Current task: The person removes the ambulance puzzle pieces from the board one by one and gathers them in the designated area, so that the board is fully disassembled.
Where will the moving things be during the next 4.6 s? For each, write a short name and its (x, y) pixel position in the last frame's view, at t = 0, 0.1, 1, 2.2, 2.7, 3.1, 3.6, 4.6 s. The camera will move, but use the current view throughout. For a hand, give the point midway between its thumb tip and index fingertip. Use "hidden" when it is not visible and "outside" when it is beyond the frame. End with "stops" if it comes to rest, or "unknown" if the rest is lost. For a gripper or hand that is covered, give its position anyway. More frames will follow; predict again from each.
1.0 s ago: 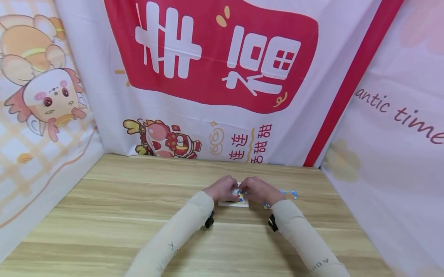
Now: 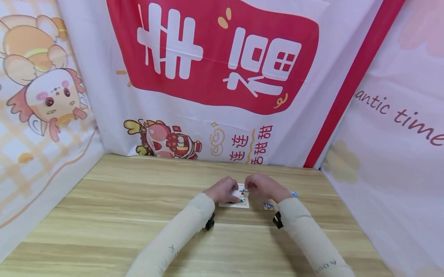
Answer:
white and teal puzzle piece with red spot: (244, 192) (248, 191) (295, 200) (298, 207) stops
left hand: (235, 195) (235, 195) (235, 195) (236, 195) (227, 194) (221, 197) stops
right hand: (246, 190) (250, 190) (296, 198) (293, 203) (260, 201) (234, 197) (225, 198) (224, 197)

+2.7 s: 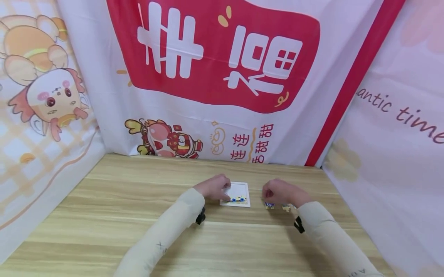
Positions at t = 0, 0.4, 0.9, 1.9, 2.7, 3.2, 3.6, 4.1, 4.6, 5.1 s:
dark blue striped puzzle piece: (230, 201) (230, 201) (227, 200) (227, 199) (229, 198) (229, 197) (230, 196) (240, 190) (269, 199) (279, 223)
right hand: (261, 200) (235, 196) (226, 197) (225, 196) (227, 194) (228, 193) (228, 192) (239, 187) (268, 195) (275, 217)

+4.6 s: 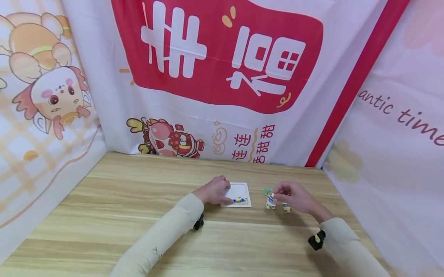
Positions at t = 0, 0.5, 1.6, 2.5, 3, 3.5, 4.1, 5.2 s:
dark blue striped puzzle piece: (271, 199) (280, 223) (276, 222) stops
yellow puzzle piece with blue wheel: (237, 200) (237, 200) (237, 200) (237, 200) (237, 200) (237, 200) (237, 200) (273, 202)
right hand: (270, 195) (277, 217) (262, 204) (236, 200) (237, 200) (237, 200) (236, 195) (275, 198)

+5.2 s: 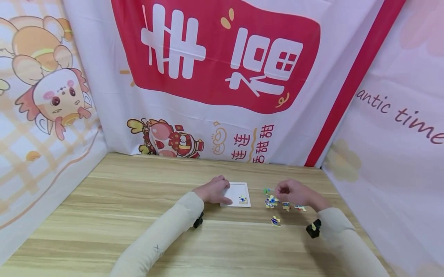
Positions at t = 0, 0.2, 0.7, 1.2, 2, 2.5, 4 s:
yellow puzzle piece with blue wheel: (272, 201) (284, 206) (291, 222) stops
yellow and blue corner puzzle piece: (243, 200) (243, 200) (243, 200) (243, 200) (243, 200) (243, 200) (283, 204)
right hand: (274, 197) (284, 204) (291, 218) (286, 215) (242, 196) (240, 199) (280, 200)

